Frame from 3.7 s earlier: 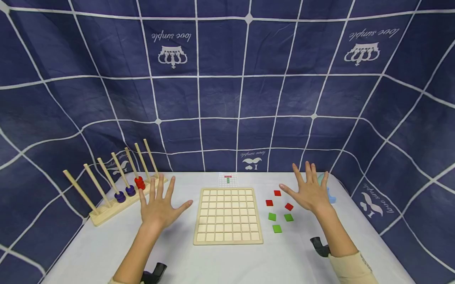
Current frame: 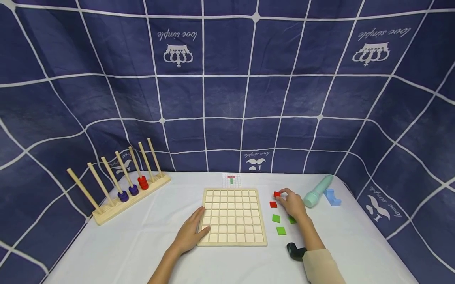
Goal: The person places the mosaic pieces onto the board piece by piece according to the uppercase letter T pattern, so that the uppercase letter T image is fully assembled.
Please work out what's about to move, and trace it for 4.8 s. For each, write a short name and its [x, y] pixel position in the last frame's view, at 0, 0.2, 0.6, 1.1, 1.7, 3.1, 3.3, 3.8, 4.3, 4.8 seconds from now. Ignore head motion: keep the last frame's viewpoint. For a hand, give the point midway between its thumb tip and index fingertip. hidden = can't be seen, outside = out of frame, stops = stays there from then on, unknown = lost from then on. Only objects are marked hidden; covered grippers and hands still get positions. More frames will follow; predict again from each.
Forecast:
red square mosaic tile: [277, 194] [272, 195] [255, 199] [242, 199] stops
right hand: [277, 197] [272, 199] [254, 202] [241, 202] [237, 201] [282, 209] [291, 211] [296, 213] stops

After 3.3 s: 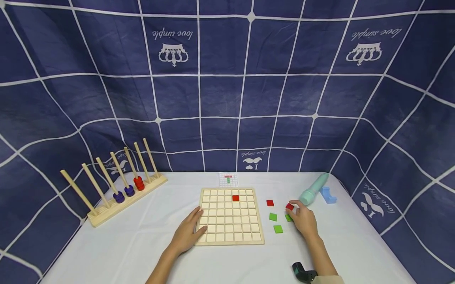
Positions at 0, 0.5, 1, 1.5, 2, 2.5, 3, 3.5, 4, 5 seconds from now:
red square mosaic tile: [289, 207] [290, 207] [290, 206] [290, 206] [290, 206] [275, 205] [248, 207] [229, 201] stops
right hand: [287, 209] [293, 211] [293, 212] [293, 212] [293, 211] [278, 209] [248, 210] [230, 203] stops

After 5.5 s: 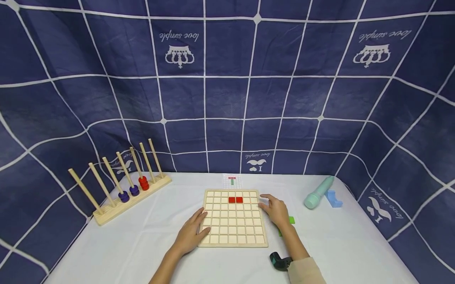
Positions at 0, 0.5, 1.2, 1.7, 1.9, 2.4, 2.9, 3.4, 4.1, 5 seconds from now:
red square mosaic tile: [274, 205] [274, 205] [274, 205] [274, 205] [271, 203] [246, 208] [226, 203] stops
right hand: [258, 202] [272, 205] [272, 208] [273, 208] [270, 207] [243, 211] [224, 205] [222, 201] [221, 202] [237, 208]

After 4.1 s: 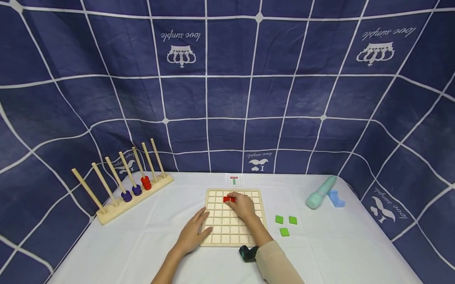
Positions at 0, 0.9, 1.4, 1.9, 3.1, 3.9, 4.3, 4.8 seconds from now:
green square mosaic tile: [293, 220] [293, 220] [293, 220] [293, 220] [292, 219] [252, 218] [238, 213] [234, 204]
right hand: [223, 201] [239, 208] [270, 214] [293, 221] [293, 223] [251, 222] [235, 215] [232, 207]

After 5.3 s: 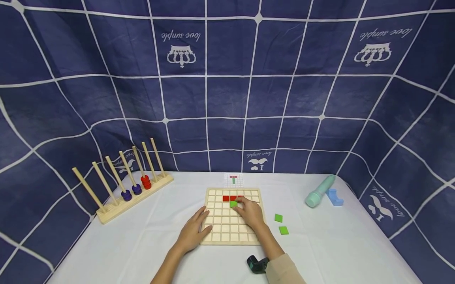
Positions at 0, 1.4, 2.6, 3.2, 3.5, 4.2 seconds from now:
green square mosaic tile: [279, 218] [279, 218] [279, 217] [279, 217] [278, 216] [250, 212]
right hand: [231, 206] [268, 217] [281, 221] [281, 221] [280, 220] [250, 216]

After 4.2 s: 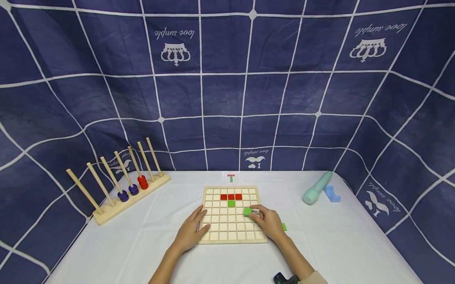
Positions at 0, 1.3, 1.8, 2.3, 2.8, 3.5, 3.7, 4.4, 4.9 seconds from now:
green square mosaic tile: [247, 211] [231, 210] stops
green square mosaic tile: [284, 226] [284, 226] [284, 226] [284, 226] [284, 226] [282, 227] [282, 227] [282, 227] [262, 221]
right hand: [248, 215] [231, 212] [231, 212] [243, 215] [280, 230] [284, 231] unknown

